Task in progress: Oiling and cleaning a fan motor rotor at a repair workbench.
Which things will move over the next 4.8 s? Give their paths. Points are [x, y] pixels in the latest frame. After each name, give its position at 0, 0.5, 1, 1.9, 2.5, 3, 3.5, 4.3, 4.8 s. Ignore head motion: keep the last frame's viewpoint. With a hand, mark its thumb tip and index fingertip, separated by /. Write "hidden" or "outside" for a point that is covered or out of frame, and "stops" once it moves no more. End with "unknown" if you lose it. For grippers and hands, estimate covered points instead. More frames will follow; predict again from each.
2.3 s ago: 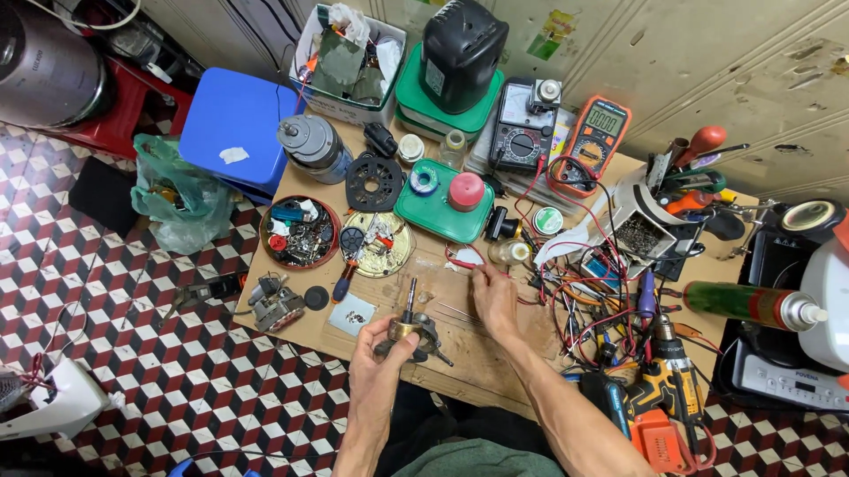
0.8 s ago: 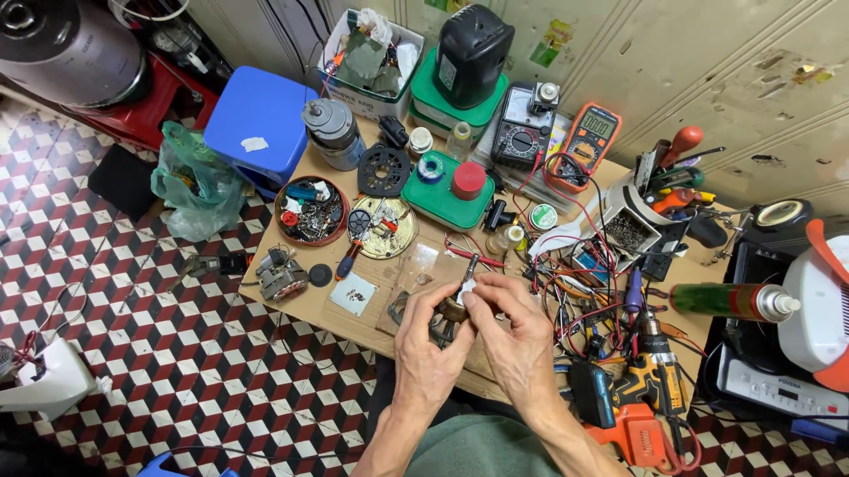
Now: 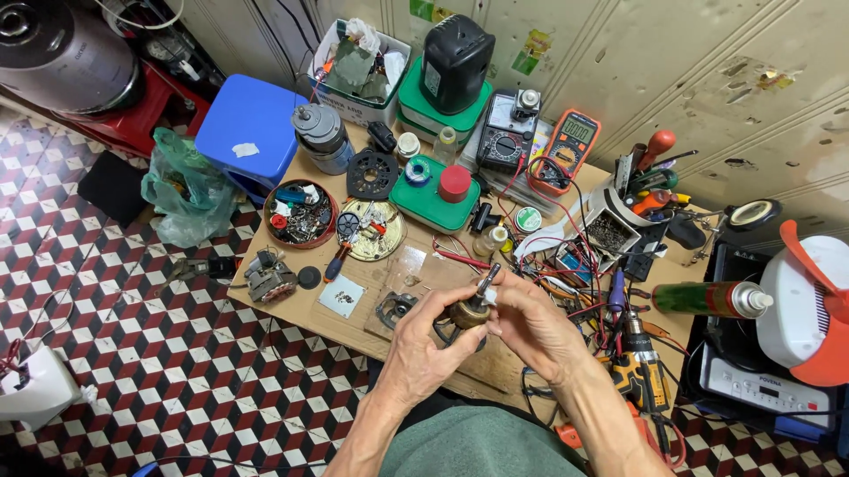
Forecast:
fan motor rotor with shaft: [470, 313] [478, 309] [483, 314] [484, 314] [482, 312] [481, 310] [482, 317] [489, 315] [488, 311]
small white tissue scrap: [490, 294] [496, 293] [494, 294] [503, 307] [500, 303] [498, 299] [496, 298] [507, 290] [501, 287]
left hand: [481, 333]/[471, 289] [492, 329]/[475, 288] [484, 330]/[478, 292] [482, 331]/[482, 294] [482, 321]/[478, 294] [487, 314]/[484, 293] [495, 330]/[487, 298] [489, 316]/[485, 295] [508, 319]/[493, 296]
right hand: [488, 292]/[479, 283] [500, 290]/[492, 287] [501, 295]/[492, 293] [508, 301]/[500, 299] [505, 302]/[496, 298] [504, 301]/[499, 294] [506, 301]/[503, 304] [520, 295]/[501, 283] [509, 304]/[501, 295]

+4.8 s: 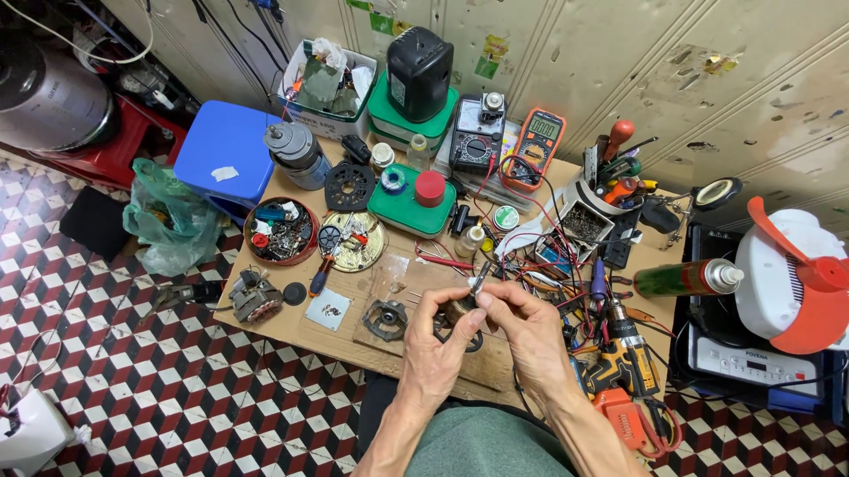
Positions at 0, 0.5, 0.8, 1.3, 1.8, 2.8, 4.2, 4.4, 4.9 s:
fan motor rotor with shaft: [463, 310] [463, 315] [461, 321] [458, 315] [463, 314] [465, 323] [405, 285] [420, 292] [408, 292]
small white tissue scrap: [475, 286] [477, 293] [475, 308] [482, 303] [484, 302] [477, 293] [433, 311] stops
left hand: [482, 316]/[466, 296] [480, 319]/[462, 290] [461, 323]/[459, 305] [477, 330]/[454, 295] [479, 330]/[464, 298] [454, 293]/[468, 291] [393, 281]/[398, 278] [412, 286]/[411, 285] [397, 288]/[402, 289]
right hand: [484, 301]/[476, 294] [486, 305]/[476, 301] [484, 310]/[479, 305] [489, 310]/[478, 307] [492, 305]/[487, 308] [483, 297]/[473, 292] [441, 319]/[443, 316] [438, 311]/[443, 307] [443, 322]/[440, 317]

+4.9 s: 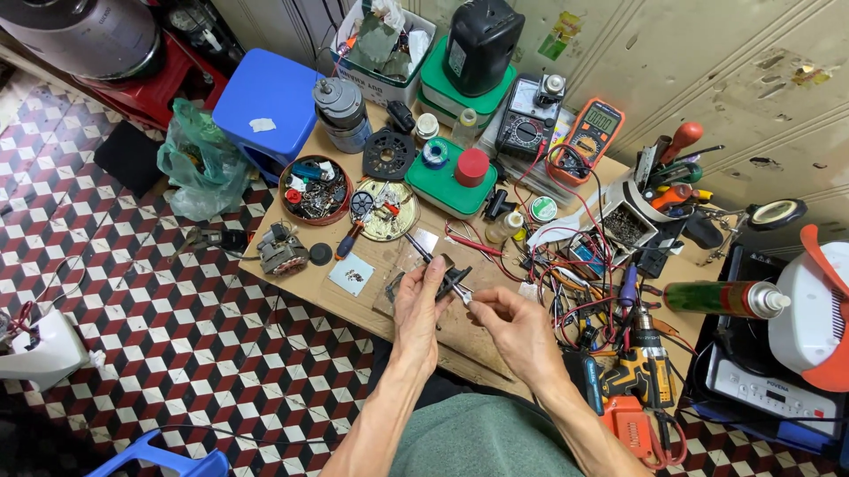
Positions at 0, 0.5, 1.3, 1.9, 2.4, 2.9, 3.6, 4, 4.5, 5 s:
fan motor rotor with shaft: [443, 272] [440, 272] [444, 265] [467, 276] [383, 273] [392, 293] [404, 300] [380, 298] [349, 285] [344, 268]
small white tissue scrap: [464, 295] [460, 293] hidden hidden hidden [448, 261] stops
left hand: [434, 265]/[435, 268] [432, 262]/[429, 266] [432, 259]/[442, 259] [464, 266]/[457, 269] [375, 264]/[377, 269] [376, 284]/[383, 285] [399, 295]/[397, 292] [363, 306]/[374, 293] [330, 288]/[348, 276] [330, 275]/[345, 259]
right hand: [475, 307]/[472, 302] [466, 306]/[471, 301] [487, 294]/[472, 294] [480, 316]/[477, 303] [469, 318]/[461, 304] [462, 289]/[459, 266] [407, 323]/[420, 283] [383, 326]/[403, 280] [342, 311]/[374, 274] [338, 297]/[371, 254]

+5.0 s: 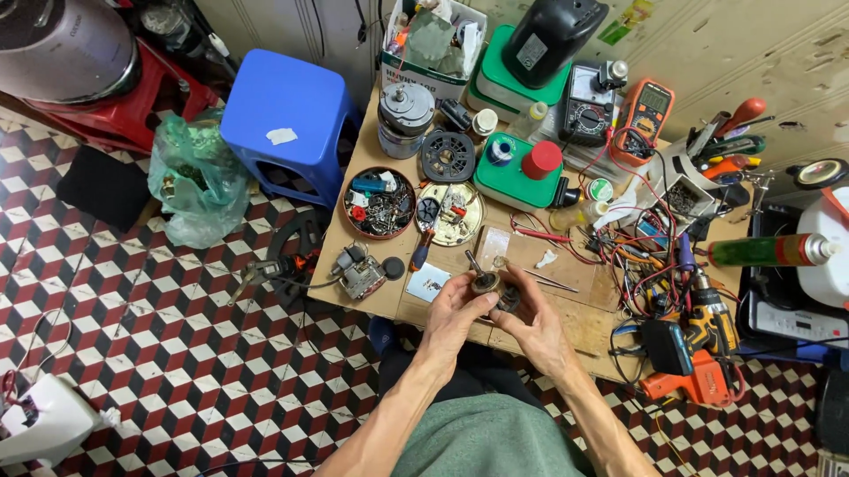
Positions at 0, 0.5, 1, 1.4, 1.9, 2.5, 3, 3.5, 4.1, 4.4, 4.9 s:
fan motor rotor with shaft: [488, 285] [496, 281] [498, 279] [497, 273] [516, 275] [557, 292] [559, 317] [550, 347] [564, 340] [571, 334] [577, 329]
left hand: [491, 297]/[479, 274] [497, 290]/[486, 273] [491, 282]/[486, 272] [487, 272]/[489, 272] [509, 277]/[503, 271] [556, 299]/[542, 279] [545, 315]/[542, 306] [536, 337]/[535, 331] [545, 336]/[545, 325] [547, 327]/[548, 319] [548, 321]/[548, 314]
right hand: [493, 316]/[506, 265] [500, 316]/[521, 261] [532, 318]/[557, 271] [544, 315]/[544, 294] [552, 312]/[549, 296] [562, 317]/[555, 301] [579, 341]/[571, 328] [575, 370]/[569, 356] [591, 363]/[586, 350] [604, 359]/[604, 340] [612, 353]/[615, 337]

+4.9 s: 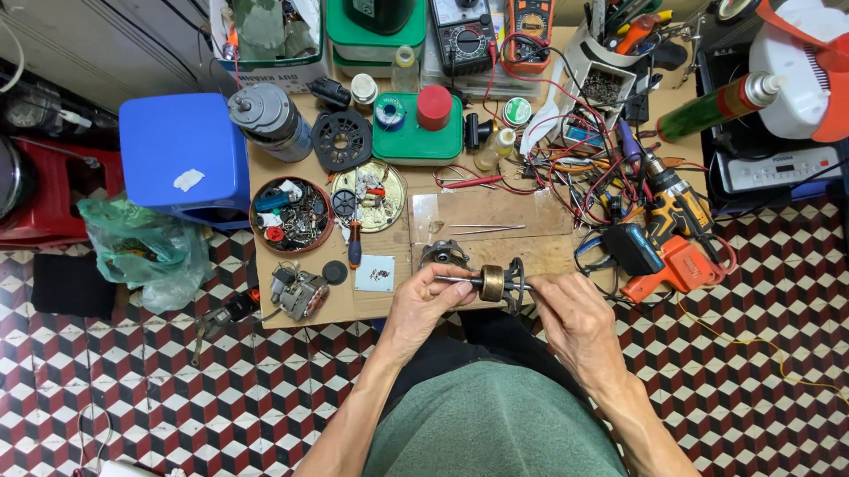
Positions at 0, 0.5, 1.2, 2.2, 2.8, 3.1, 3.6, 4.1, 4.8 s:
fan motor rotor with shaft: [495, 284] [495, 282] [491, 279] [494, 270] [476, 263] [454, 257] [457, 252] [448, 263] [359, 305]
left hand: [464, 286]/[467, 275] [463, 285]/[465, 275] [456, 281]/[461, 269] [462, 272]/[465, 263] [451, 262]/[457, 252] [426, 257]/[432, 254] [427, 252]/[437, 252] [423, 266]/[435, 263] [337, 313]/[350, 307]
right hand: [534, 297]/[530, 280] [532, 297]/[530, 279] [527, 294]/[526, 277] [529, 292]/[525, 273] [514, 282]/[510, 265] [500, 273]/[504, 238] [488, 268]/[488, 251] [469, 274]/[469, 261] [481, 318]/[482, 301]

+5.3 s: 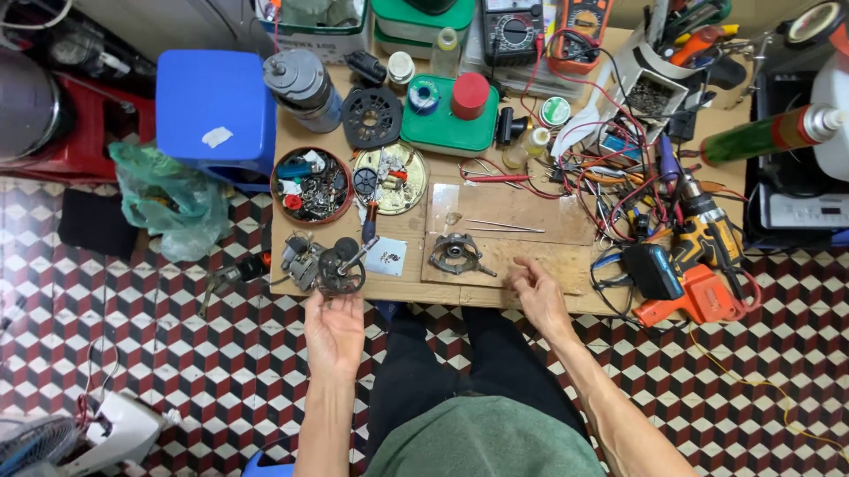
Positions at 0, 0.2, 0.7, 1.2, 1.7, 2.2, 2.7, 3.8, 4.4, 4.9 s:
fan motor rotor with shaft: [338, 272] [323, 278] [343, 281] [339, 276] [317, 272] [334, 267] [411, 262] [504, 255] [519, 258] [528, 252]
metal motor end bracket: [456, 254] [456, 254] [453, 236] [461, 244] [473, 240] [524, 195] stops
left hand: [319, 289]/[328, 279] [306, 297]/[317, 285] [323, 294]/[333, 284] [318, 286]/[329, 280] [294, 287]/[304, 278] [310, 280]/[323, 270] [384, 263]/[397, 259] [486, 265]/[497, 259] [492, 263]/[507, 255] [498, 260]/[505, 252]
right hand: [516, 276]/[515, 261] [512, 269]/[511, 244] [450, 271]/[470, 219] [456, 275]/[485, 229] [491, 261]/[490, 249] [548, 226]/[560, 205] [518, 311]/[518, 303] [570, 260]/[558, 233] [546, 260]/[535, 245] [551, 258]/[543, 243]

